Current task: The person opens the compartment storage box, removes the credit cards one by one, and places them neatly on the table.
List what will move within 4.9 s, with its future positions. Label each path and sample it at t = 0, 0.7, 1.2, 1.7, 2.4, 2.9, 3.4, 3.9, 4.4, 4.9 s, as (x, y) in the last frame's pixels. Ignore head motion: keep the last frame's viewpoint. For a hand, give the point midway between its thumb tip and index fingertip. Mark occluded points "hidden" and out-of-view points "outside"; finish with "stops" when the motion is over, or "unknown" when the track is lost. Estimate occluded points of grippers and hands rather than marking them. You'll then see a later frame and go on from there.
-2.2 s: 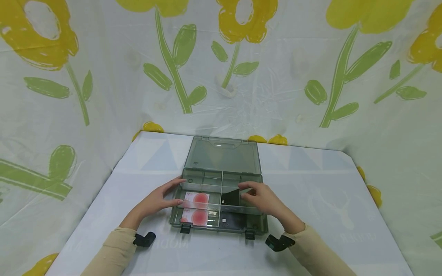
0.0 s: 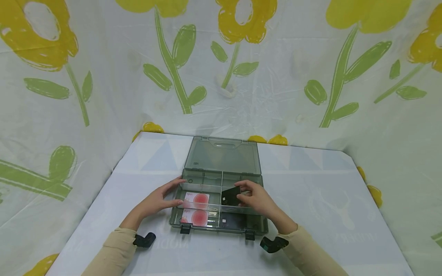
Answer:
black credit card: (231, 195) (234, 196) (240, 196) (247, 194) (261, 192) (271, 189) (280, 186) stops
right hand: (234, 191) (239, 191) (246, 191) (254, 190) (269, 189) (279, 185) (289, 182) (290, 185) (288, 188) (288, 188)

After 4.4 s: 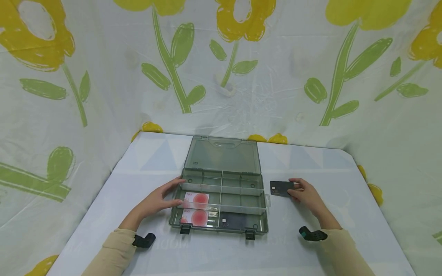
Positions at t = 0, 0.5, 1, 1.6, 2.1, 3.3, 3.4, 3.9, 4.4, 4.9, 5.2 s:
right hand: (288, 187) (288, 187) (289, 186) (288, 186) (286, 186) (269, 191) (267, 193) (258, 202) (248, 215) (245, 218) (244, 219)

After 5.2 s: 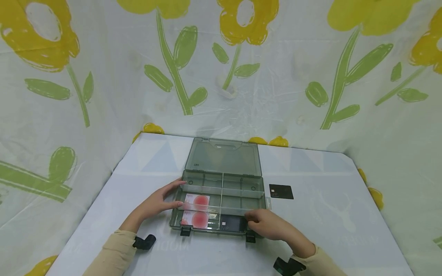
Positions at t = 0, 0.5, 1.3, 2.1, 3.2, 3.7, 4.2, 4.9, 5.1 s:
right hand: (244, 221) (244, 222) (244, 222) (244, 222) (247, 215) (243, 211) (237, 211) (230, 216) (230, 216)

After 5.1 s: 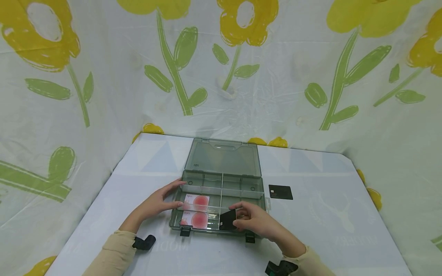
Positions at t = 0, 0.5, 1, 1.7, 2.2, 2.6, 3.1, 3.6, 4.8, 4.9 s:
black credit card: (229, 220) (230, 220) (232, 219) (235, 217) (240, 215) (247, 213) (255, 211) (263, 207) (289, 198) (292, 198)
right hand: (230, 216) (232, 215) (236, 213) (241, 211) (246, 210) (252, 209) (262, 206) (271, 203) (298, 194) (300, 194)

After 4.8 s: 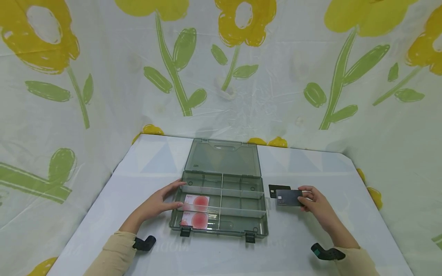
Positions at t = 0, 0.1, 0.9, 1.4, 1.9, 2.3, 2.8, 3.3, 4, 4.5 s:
black credit card: (289, 198) (292, 198) (304, 195) stops
right hand: (298, 193) (300, 193) (313, 190) (314, 190) (312, 190) (312, 190) (312, 191) (312, 192) (305, 191) (294, 190)

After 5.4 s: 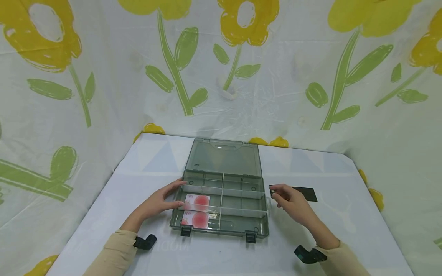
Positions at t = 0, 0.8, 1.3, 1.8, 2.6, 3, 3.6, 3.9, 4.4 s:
right hand: (270, 193) (247, 193) (232, 192) (216, 193) (204, 198) (205, 199) (203, 201) (201, 201) (201, 196)

